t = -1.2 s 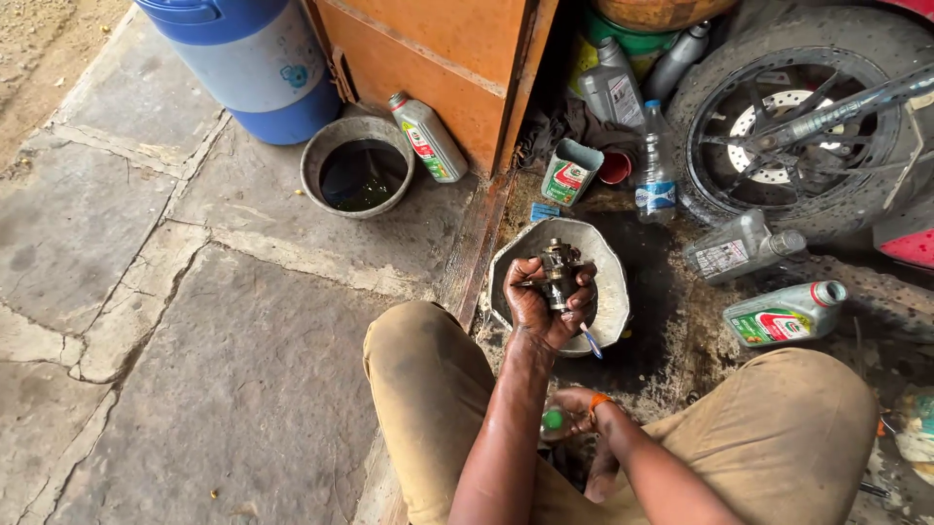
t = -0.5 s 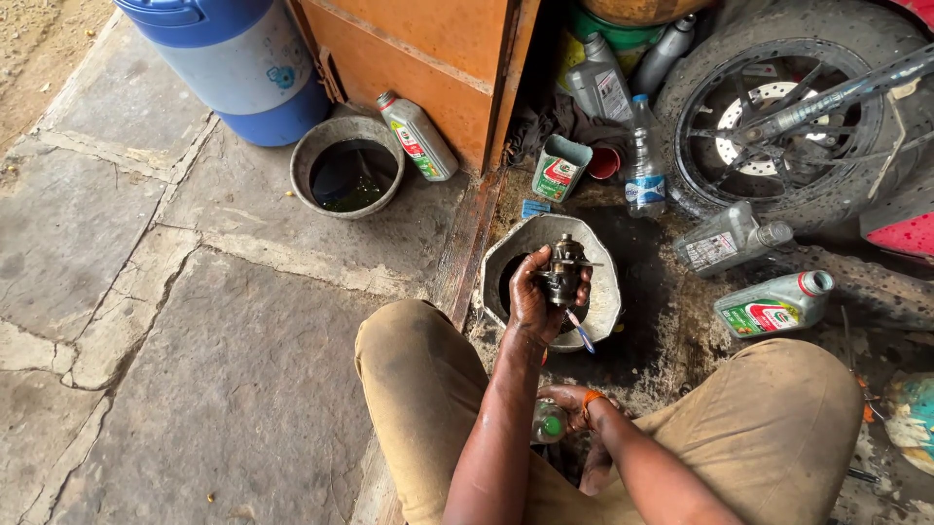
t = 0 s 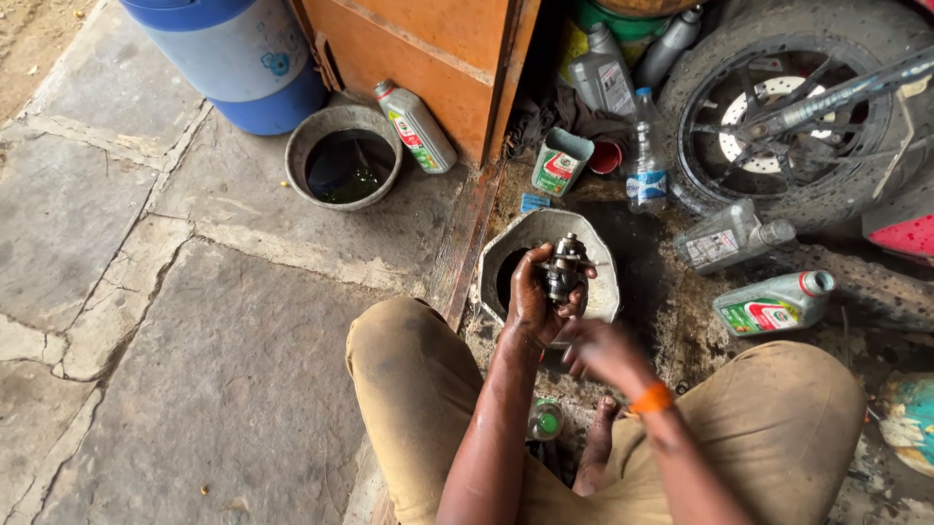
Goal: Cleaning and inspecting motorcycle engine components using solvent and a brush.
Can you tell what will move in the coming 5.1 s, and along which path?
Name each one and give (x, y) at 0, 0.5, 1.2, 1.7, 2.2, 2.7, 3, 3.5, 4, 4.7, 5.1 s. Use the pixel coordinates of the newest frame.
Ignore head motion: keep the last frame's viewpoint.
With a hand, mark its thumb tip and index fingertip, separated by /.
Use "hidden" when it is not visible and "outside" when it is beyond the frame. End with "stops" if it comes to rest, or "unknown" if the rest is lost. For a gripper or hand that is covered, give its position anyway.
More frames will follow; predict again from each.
metal engine part with shaft: (566, 270) (568, 282) (572, 285) (575, 288) (584, 271) (624, 270) (626, 255) (603, 257) (572, 245) (585, 232) (589, 234)
left hand: (543, 246)/(575, 256) (553, 253)/(591, 273) (557, 257)/(600, 259) (560, 257)/(602, 251) (569, 257)/(610, 228) (613, 260)/(637, 235) (649, 255)/(643, 246) (631, 256)/(604, 230) (612, 246)/(575, 219) (584, 213)/(572, 211) (565, 196)/(610, 210)
right hand: (563, 345)/(567, 343) (580, 338)/(585, 269) (576, 332)/(586, 258) (579, 335)/(593, 278) (612, 308)/(611, 284) (658, 288)/(646, 289) (661, 300)/(638, 285) (610, 301)/(621, 259) (569, 297)/(585, 253) (592, 289)/(606, 246) (568, 339)/(566, 338)

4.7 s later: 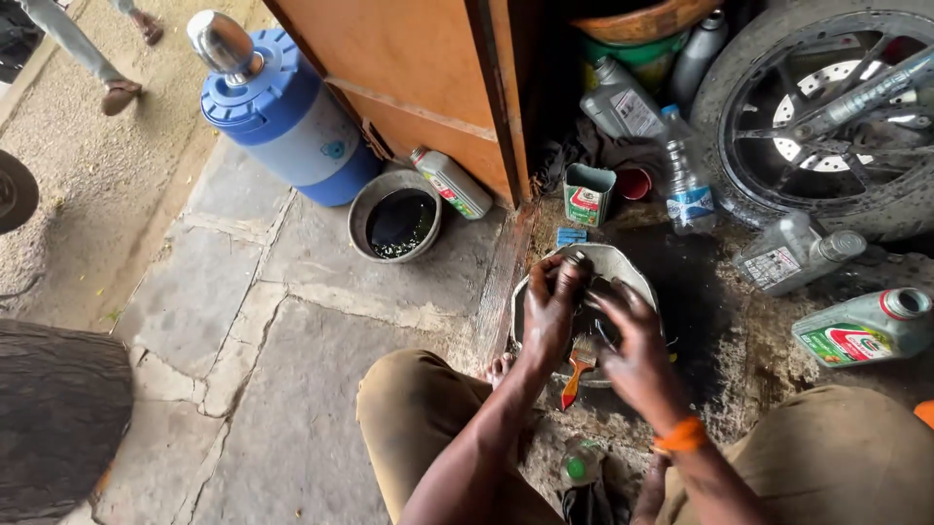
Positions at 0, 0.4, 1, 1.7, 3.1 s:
metal engine part with shaft: (575, 283) (564, 291) (549, 298) (547, 292) (592, 264)
clear plastic bottle with green cap: (581, 464) (581, 464) (581, 464) (681, 437) (783, 231)
left hand: (568, 266)/(564, 261) (533, 258)/(586, 264) (522, 273)/(570, 271) (523, 265)/(548, 269) (570, 250)/(588, 246)
right hand: (588, 340)/(595, 296) (589, 386)/(590, 383) (561, 435)/(582, 423) (664, 425)/(648, 386) (785, 255)/(801, 228)

